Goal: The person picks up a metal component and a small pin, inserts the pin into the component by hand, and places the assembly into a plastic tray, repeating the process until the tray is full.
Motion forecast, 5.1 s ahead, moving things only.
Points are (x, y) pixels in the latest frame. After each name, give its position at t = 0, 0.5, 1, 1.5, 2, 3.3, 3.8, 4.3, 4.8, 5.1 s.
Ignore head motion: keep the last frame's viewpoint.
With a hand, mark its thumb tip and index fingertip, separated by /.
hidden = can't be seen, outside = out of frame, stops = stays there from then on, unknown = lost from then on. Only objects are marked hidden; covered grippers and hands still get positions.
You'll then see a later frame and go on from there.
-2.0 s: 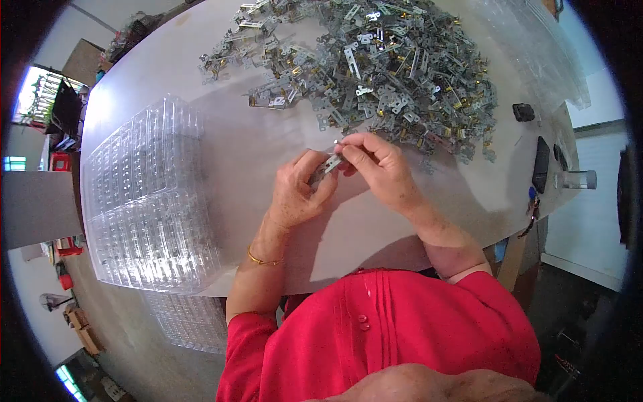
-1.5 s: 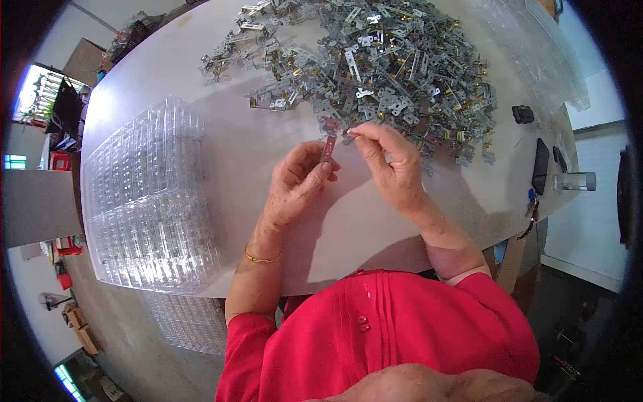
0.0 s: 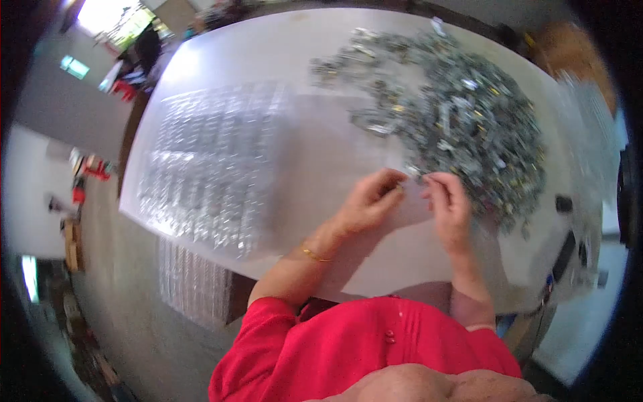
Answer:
slotted metal hinge bracket: (407, 179) (418, 192) (403, 194) (133, 138) (149, 119) hidden hidden hidden hidden hidden
thin dark metal pin: (417, 187) (431, 178) (440, 174) (316, 248) (307, 255) (309, 260) (337, 288) (339, 287) stops
left hand: (402, 195)/(404, 179) (408, 204)/(408, 193) (393, 212)/(384, 202) (134, 152)/(136, 149) (147, 127)/(145, 128) (177, 150)/(179, 139) (394, 188)/(391, 185) (430, 173)/(417, 166) (405, 170)/(399, 156) (386, 142)/(383, 126)
right hand: (432, 185)/(430, 179) (438, 182)/(434, 177) (443, 184)/(437, 178) (327, 252)/(324, 246) (319, 257)/(316, 252) (321, 262)/(319, 256) (352, 286)/(347, 283) (356, 286)/(354, 281) stops

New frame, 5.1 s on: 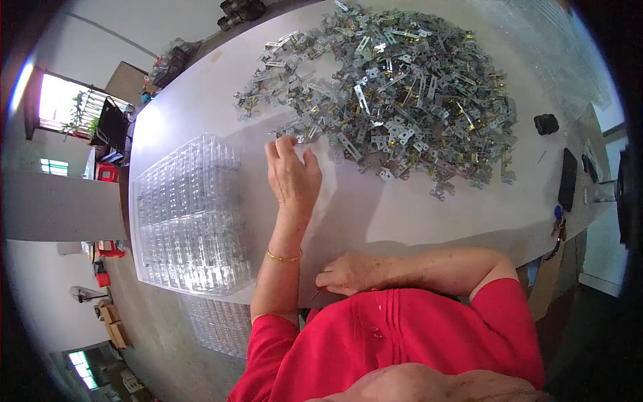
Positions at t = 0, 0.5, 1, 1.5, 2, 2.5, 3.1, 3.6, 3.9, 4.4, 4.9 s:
thin dark metal pin: (318, 293) (318, 293) (316, 293) (316, 294) (316, 293) (326, 237) (324, 176) (316, 176) (318, 179) (323, 173) (319, 178)
slotted metal hinge bracket: hidden hidden (333, 150) (319, 152) (315, 186) (316, 183) (309, 190) (304, 183) (317, 184) (323, 196) (305, 192)
left hand: (306, 150)/(295, 138) (307, 148)/(311, 135) (339, 166)/(333, 154) (303, 166)/(304, 159) (292, 198)/(298, 196) (316, 186)/(307, 177) (303, 175)/(313, 178) (300, 178)/(308, 178) (315, 185)/(316, 181) (325, 193)/(327, 190) (297, 180)/(306, 182)
right hand: (329, 291)/(327, 286) (327, 290)/(327, 286) (326, 291)/(326, 286) (329, 292)/(328, 286) (326, 292)/(325, 289) (333, 238)/(328, 237) (334, 184)/(334, 184) (328, 182)/(326, 177) (328, 188)/(326, 178) (327, 178)/(328, 171) (328, 184)/(329, 180)

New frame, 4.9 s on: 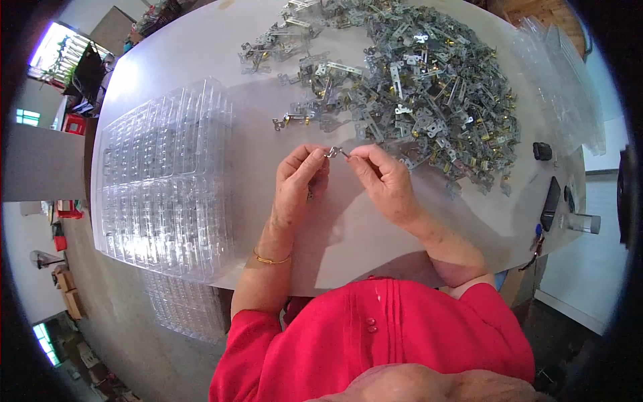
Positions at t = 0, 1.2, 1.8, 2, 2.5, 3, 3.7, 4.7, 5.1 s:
thin dark metal pin: (344, 153) (359, 150) (370, 138) (370, 134) (347, 154) (346, 157) (348, 161) (349, 153) (350, 154)
slotted metal hinge bracket: (323, 166) (340, 166) (336, 154) (336, 151) (327, 162) (333, 161) (335, 170) (332, 162) (333, 163)
left hand: (317, 151)/(326, 155) (347, 173)/(341, 173) (305, 149)/(331, 145) (322, 156)/(334, 136) (321, 156)/(332, 166) (330, 156)/(335, 168) (346, 174)/(338, 174) (326, 157)/(335, 169) (331, 162)/(335, 172)
right hand: (354, 162)/(354, 157) (361, 159)/(363, 155) (372, 146)/(366, 143) (376, 143)/(366, 142) (355, 165)/(356, 160) (355, 167)/(358, 158) (356, 166)/(358, 160) (358, 161)/(359, 155) (361, 159)/(360, 150)

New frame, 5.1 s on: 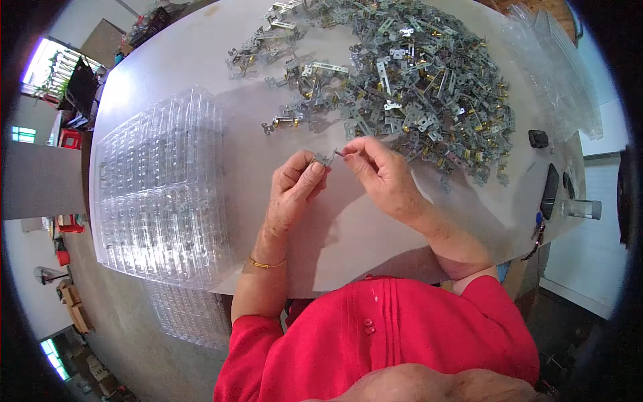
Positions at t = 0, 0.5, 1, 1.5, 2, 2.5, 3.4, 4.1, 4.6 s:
thin dark metal pin: (340, 154) (337, 158) (342, 152) (352, 143) (339, 153) (341, 152) (352, 144) (345, 155) (295, 249)
slotted metal hinge bracket: (323, 164) (330, 173) (325, 171) (338, 161) (329, 156) (330, 156) (341, 162) (291, 184) (84, 241)
left hand: (320, 163)/(325, 173) (337, 179)/(330, 180) (337, 172)/(328, 172) (334, 177)/(341, 168) (333, 169)/(327, 152) (334, 171)/(326, 152) (340, 180)/(339, 167) (288, 216)/(271, 203) (89, 251)/(88, 250)
right hand: (350, 158)/(349, 150) (352, 157)/(344, 162) (348, 158)/(345, 156) (359, 146)/(354, 145) (353, 160)/(353, 152) (354, 158)/(357, 154) (361, 145)/(353, 142) (359, 153)/(352, 155) (304, 247)/(303, 243)

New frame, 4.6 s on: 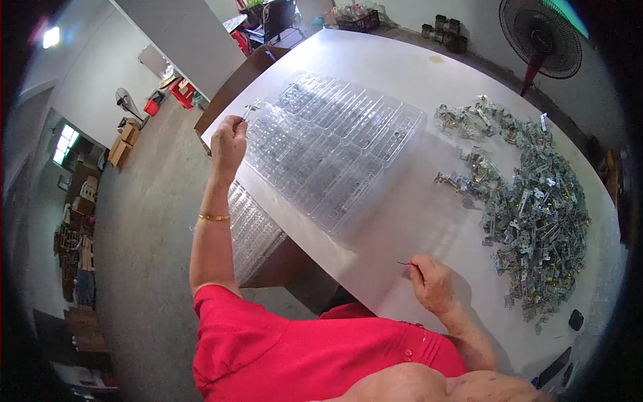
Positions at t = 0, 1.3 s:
thin dark metal pin: (405, 263) (428, 247)
left hand: (243, 122)/(241, 120) (354, 203)/(359, 195)
right hand: (411, 267)/(414, 264) (432, 253)/(428, 253)

